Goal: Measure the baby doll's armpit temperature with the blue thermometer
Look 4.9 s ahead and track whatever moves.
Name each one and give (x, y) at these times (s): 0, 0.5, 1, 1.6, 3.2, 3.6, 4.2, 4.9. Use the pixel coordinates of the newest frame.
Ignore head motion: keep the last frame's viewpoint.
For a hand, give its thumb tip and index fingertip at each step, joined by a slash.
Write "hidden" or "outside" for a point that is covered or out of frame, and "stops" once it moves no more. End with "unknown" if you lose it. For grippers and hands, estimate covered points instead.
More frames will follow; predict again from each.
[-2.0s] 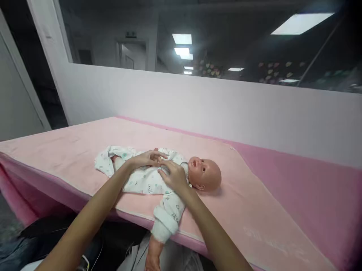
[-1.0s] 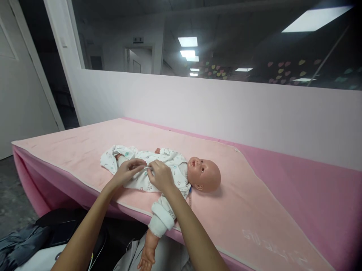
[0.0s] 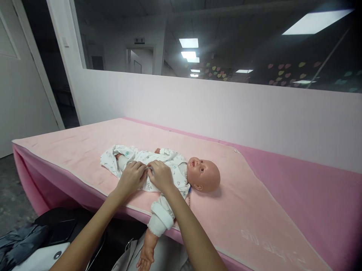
blue-tipped thermometer: (190, 197) (190, 197) (190, 197) (190, 197) (190, 197) (190, 197) (190, 197) (203, 160)
white patterned baby onesie: (147, 175) (147, 174) (147, 174) (148, 173) (148, 164) (148, 164) (154, 174) (152, 174)
left hand: (146, 171)/(148, 171) (144, 171)/(147, 168) (144, 170)/(146, 169) (147, 169)/(151, 160) (167, 161)/(180, 168) (167, 178)/(163, 198) (183, 157)/(181, 162) (178, 160)/(179, 165)
right hand: (151, 168)/(148, 167) (150, 167)/(148, 167) (150, 167)/(149, 167) (152, 163)/(150, 162) (132, 179)/(139, 169) (135, 204)/(140, 193) (193, 208)/(194, 211) (221, 145)/(230, 161)

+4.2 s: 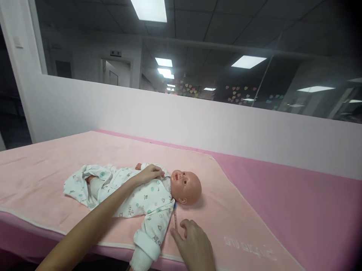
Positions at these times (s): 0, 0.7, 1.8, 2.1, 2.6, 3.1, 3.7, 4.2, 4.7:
blue-tipped thermometer: (176, 217) (185, 175) (173, 220) (176, 217) (176, 212) (176, 210) stops
white patterned baby onesie: (136, 195) (133, 194) stops
left hand: (165, 170)/(164, 176) (160, 174)/(162, 179) (157, 184)/(159, 183) (157, 183)/(160, 180) (157, 183)/(158, 182) (157, 179)/(160, 179) (157, 179)/(159, 179) (158, 179)/(160, 178) (142, 181)/(147, 180)
right hand: (179, 225)/(180, 228) (199, 158)/(208, 172) (186, 213)/(193, 232) (182, 223)/(188, 237) (183, 216)/(183, 224) (173, 190)/(174, 194) (160, 182)/(154, 176) stops

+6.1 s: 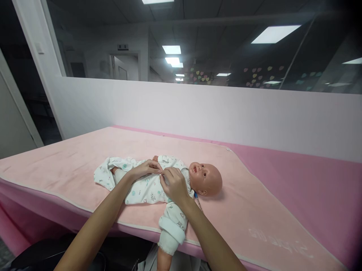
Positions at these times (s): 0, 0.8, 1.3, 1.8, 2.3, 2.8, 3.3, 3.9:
left hand: (162, 172)/(163, 173) (162, 173)/(164, 173) (161, 174)/(163, 174) (156, 169)/(156, 174) (147, 181)/(148, 179) (149, 184)/(152, 179) (149, 179)/(151, 178) (145, 181)/(147, 177)

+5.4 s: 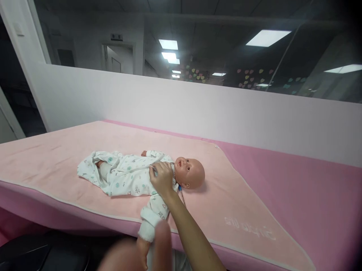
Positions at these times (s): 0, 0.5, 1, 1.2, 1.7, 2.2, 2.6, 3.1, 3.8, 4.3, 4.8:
blue-tipped thermometer: (182, 195) (182, 195) (182, 195) (182, 195) (188, 196) (163, 160) hidden hidden hidden hidden hidden
white patterned baby onesie: (134, 177) (133, 175) (131, 174) (142, 176) (141, 177) (139, 177) (139, 177) (140, 177) stops
right hand: (152, 167)/(152, 170) (157, 166)/(153, 169) (168, 169)/(166, 172) (185, 181)/(183, 187) (196, 203)/(195, 212) (172, 161)/(169, 164) (165, 157)/(162, 157) (165, 159)/(161, 157) (167, 168)/(165, 170) (199, 157)/(191, 160) (205, 156)/(199, 153)

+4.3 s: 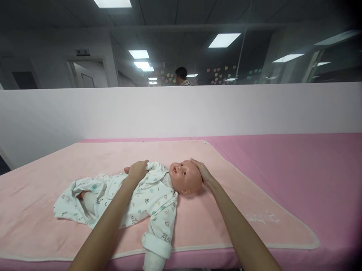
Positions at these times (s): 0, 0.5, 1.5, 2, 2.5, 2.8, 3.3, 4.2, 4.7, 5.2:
left hand: (146, 169)/(148, 166) (146, 170)/(147, 166) (146, 169)/(147, 166) (145, 170)/(147, 166) (146, 169)/(147, 166) (147, 169)/(147, 166) (146, 169)/(147, 166) (146, 170)/(147, 166) (147, 170)/(148, 166) (152, 163)/(154, 159)
right hand: (190, 158)/(184, 162) (197, 155)/(190, 153) (191, 159)/(188, 154) (190, 159)/(185, 159) (190, 159)/(185, 157) (190, 160)/(185, 162) (191, 160)/(186, 164) stops

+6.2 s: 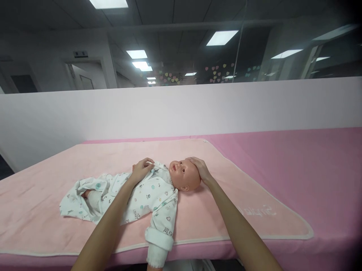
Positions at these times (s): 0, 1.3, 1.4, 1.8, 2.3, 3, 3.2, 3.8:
blue-tipped thermometer: hidden (156, 167) (157, 168) (148, 160) (143, 157) (140, 155) (140, 157) (139, 164)
right hand: (191, 158)/(188, 161) (160, 162)/(155, 156) (164, 160)/(162, 153) (165, 160)/(164, 154) (158, 159)/(162, 154) (155, 158)/(153, 161) (156, 158)/(153, 163) (158, 157)/(155, 167)

